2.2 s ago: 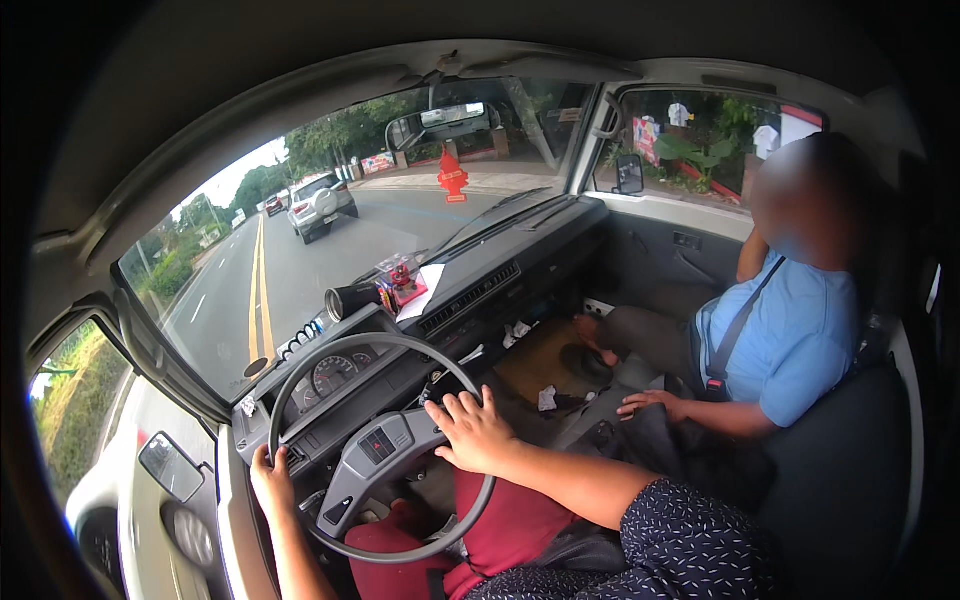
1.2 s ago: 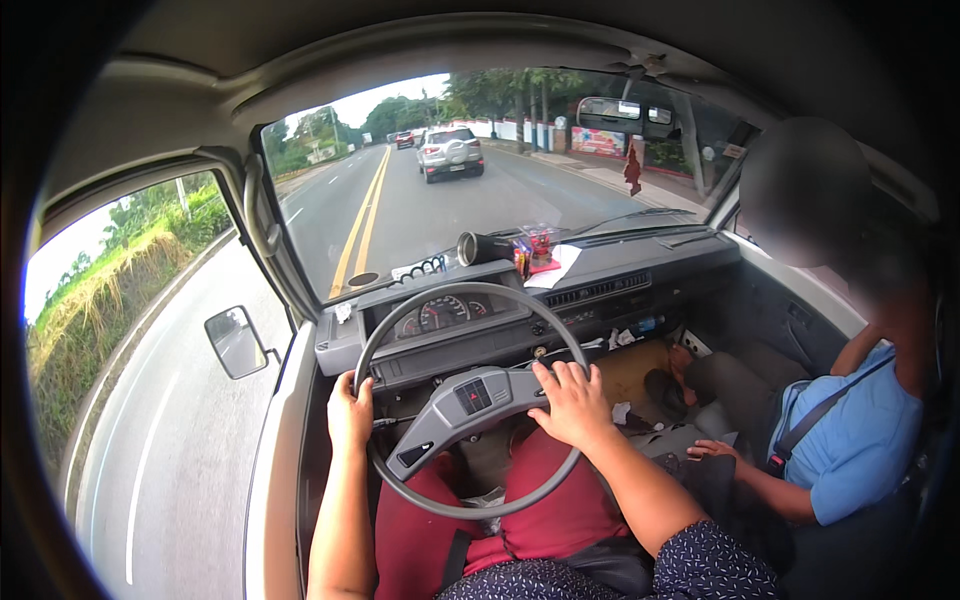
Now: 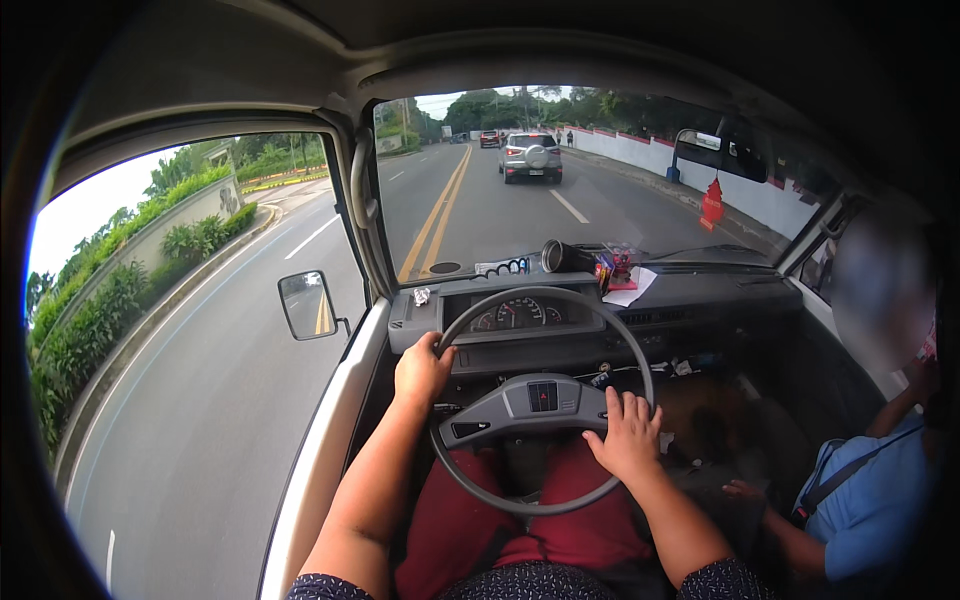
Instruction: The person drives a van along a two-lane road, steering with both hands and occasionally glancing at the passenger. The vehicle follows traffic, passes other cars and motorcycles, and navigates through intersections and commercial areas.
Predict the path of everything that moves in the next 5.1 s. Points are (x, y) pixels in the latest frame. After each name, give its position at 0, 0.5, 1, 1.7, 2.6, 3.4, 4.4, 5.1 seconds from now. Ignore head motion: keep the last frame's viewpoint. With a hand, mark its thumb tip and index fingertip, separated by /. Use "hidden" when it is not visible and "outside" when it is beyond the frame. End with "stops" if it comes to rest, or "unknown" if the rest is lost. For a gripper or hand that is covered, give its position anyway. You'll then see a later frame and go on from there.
left hand: (454, 349)/(437, 339) (446, 343)/(431, 337) (448, 349)/(432, 343) (447, 354)/(431, 350) (448, 355)/(433, 351) (449, 370)/(445, 374) (484, 320)/(473, 311) (466, 326)/(450, 326)
right hand: (589, 435)/(614, 389) (581, 437)/(608, 392) (587, 432)/(609, 387) (589, 426)/(610, 384) (589, 423)/(610, 382) (590, 412)/(608, 371) (588, 313)/(600, 291) (569, 303)/(589, 303)

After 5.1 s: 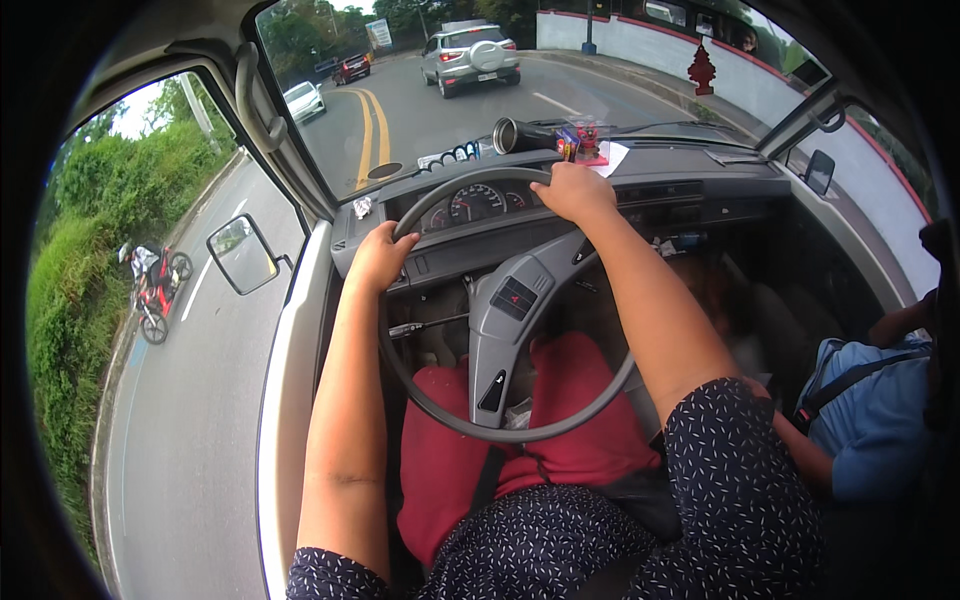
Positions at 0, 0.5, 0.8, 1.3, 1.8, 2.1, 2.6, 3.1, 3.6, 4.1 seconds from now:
left hand: (418, 234)/(399, 236) (410, 258)/(395, 265) (401, 282)/(392, 287) (402, 322)/(399, 327) (402, 322)/(401, 327) (399, 311)/(399, 312) (394, 313)/(398, 313) (394, 318)/(397, 316) (394, 320)/(397, 317) (397, 337)/(400, 336)
right hand: (537, 187)/(559, 184) (514, 184)/(537, 175) (493, 186)/(511, 175) (461, 197)/(474, 183) (461, 199)/(475, 184) (473, 193)/(486, 180) (471, 194)/(483, 180) (466, 196)/(476, 181) (465, 197)/(477, 182) (451, 203)/(461, 186)

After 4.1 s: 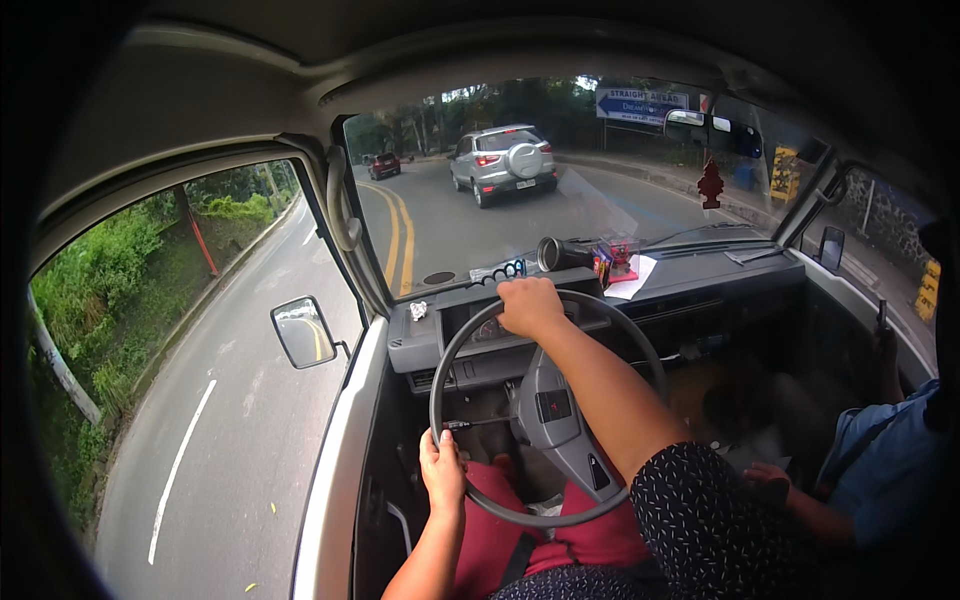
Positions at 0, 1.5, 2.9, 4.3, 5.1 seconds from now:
left hand: (446, 430)/(448, 429) (458, 454)/(464, 462) (459, 469)/(459, 462) (477, 533)/(593, 556) (488, 428)/(497, 442)
right hand: (501, 315)/(510, 301) (535, 303)/(552, 290) (581, 320)/(608, 335) (645, 364)/(652, 381) (656, 407)/(657, 426)

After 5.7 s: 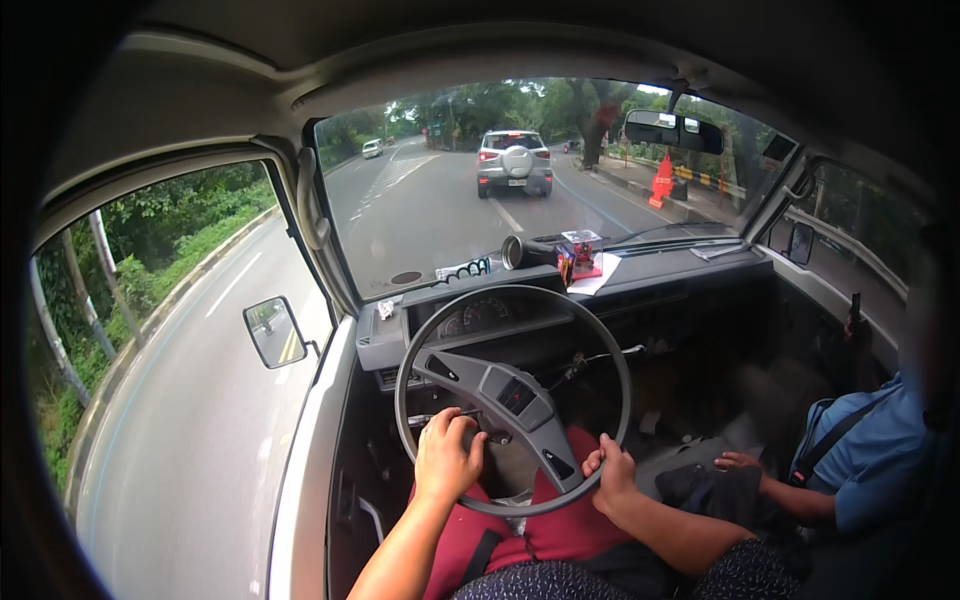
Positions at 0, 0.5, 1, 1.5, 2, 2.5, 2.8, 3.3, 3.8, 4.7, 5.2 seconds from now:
left hand: (481, 436)/(470, 425) (511, 459)/(498, 444) (527, 472)/(512, 453) (529, 483)/(515, 457) (530, 486)/(513, 470) (536, 486)/(523, 466) (548, 493)/(533, 472) (547, 495)/(534, 476) (561, 500)/(549, 485) (525, 487)/(513, 477) (528, 492)/(513, 478)
right hand: (606, 434)/(603, 451) (609, 417)/(612, 434) (612, 409)/(613, 426) (615, 416)/(615, 435) (606, 422)/(605, 439) (610, 420)/(612, 435) (608, 411)/(610, 423) (604, 410)/(609, 423) (609, 398)/(614, 412) (606, 380)/(610, 395) (606, 382)/(610, 395)

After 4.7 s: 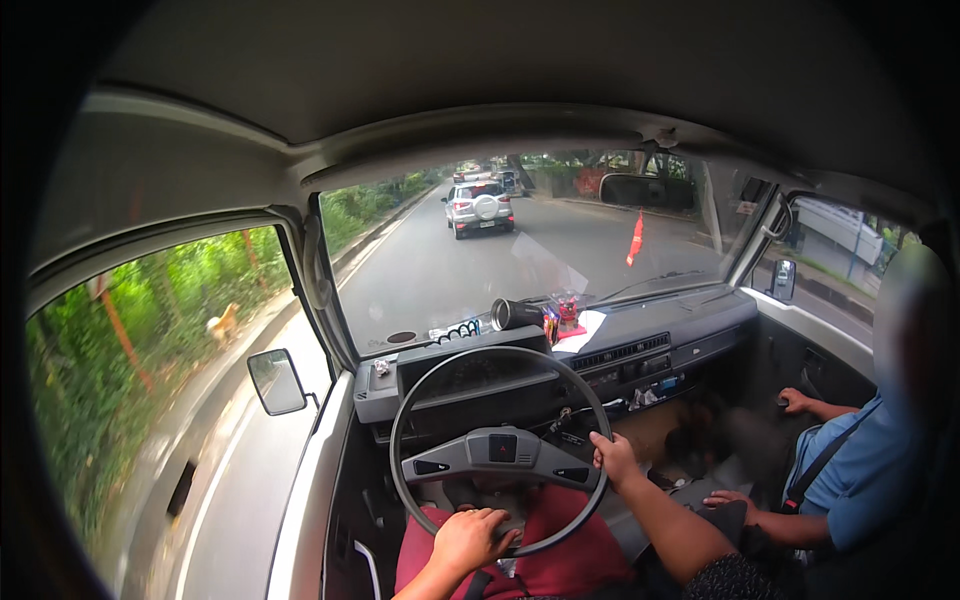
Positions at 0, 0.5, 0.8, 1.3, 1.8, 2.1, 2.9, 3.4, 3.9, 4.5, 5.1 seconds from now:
left hand: (516, 532)/(504, 523) (519, 537)/(504, 525) (528, 540)/(514, 526) (524, 541)/(509, 525) (520, 540)/(508, 524) (521, 541)/(508, 525) (532, 541)/(520, 532) (547, 556)/(532, 535) (413, 481)/(384, 452) (402, 489)/(408, 487) (401, 486)/(405, 484)
right hand: (591, 432)/(595, 445) (591, 433)/(596, 445) (593, 428)/(598, 440) (594, 431)/(599, 444) (591, 431)/(595, 443) (594, 430)/(597, 442) (586, 422)/(590, 433) (584, 412)/(590, 425) (578, 418)/(584, 433) (572, 405)/(580, 418) (576, 406)/(580, 422)

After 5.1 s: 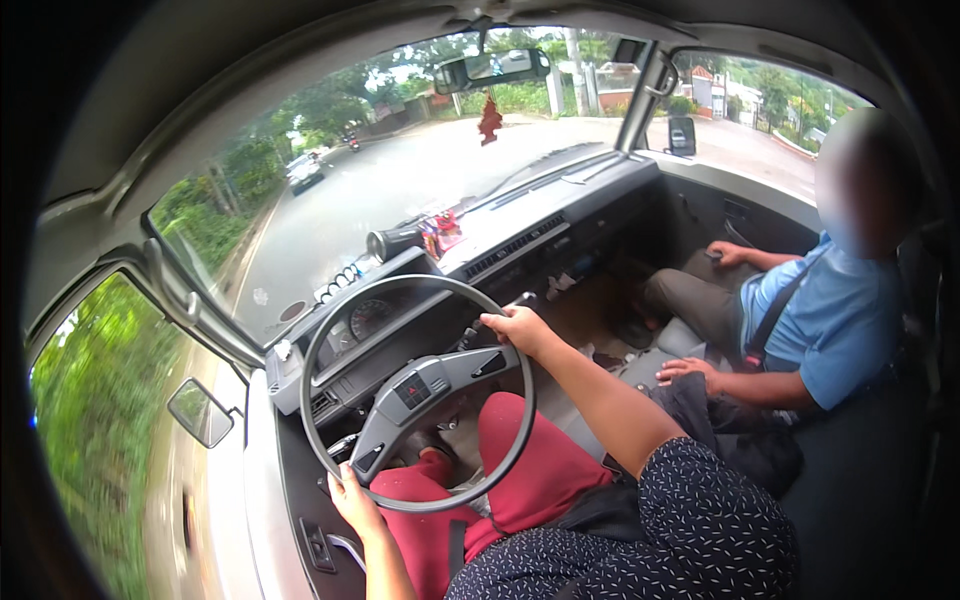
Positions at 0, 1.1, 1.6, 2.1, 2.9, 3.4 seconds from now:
column gear shift lever: (510, 309) (510, 309) (510, 309) (514, 308) (546, 356) (529, 362)
left hand: (343, 466)/(347, 461) (347, 462)/(341, 456) (346, 448)/(337, 450) (349, 448)/(339, 448) (355, 457)/(342, 456) (339, 450)/(317, 446)
right hand: (481, 317)/(493, 332) (491, 317)/(500, 334) (513, 325)/(521, 336) (508, 321)/(525, 306) (527, 375)/(534, 356) (523, 377)/(532, 369)

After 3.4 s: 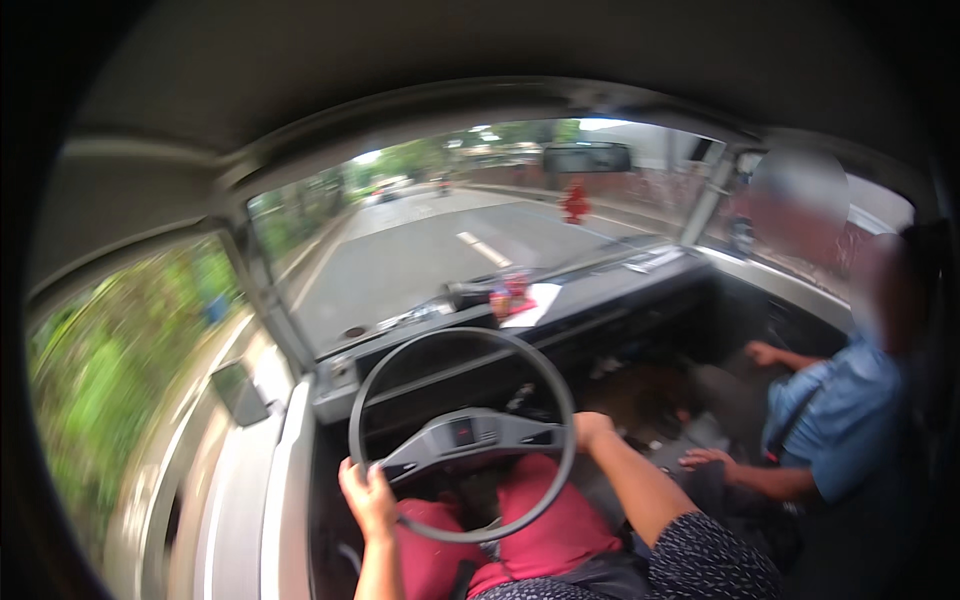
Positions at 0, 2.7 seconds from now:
column gear shift lever: (567, 430) (552, 375)
left hand: (373, 468)/(350, 459) (431, 522)/(446, 517)
right hand: (559, 442)/(569, 437) (562, 355)/(552, 376)

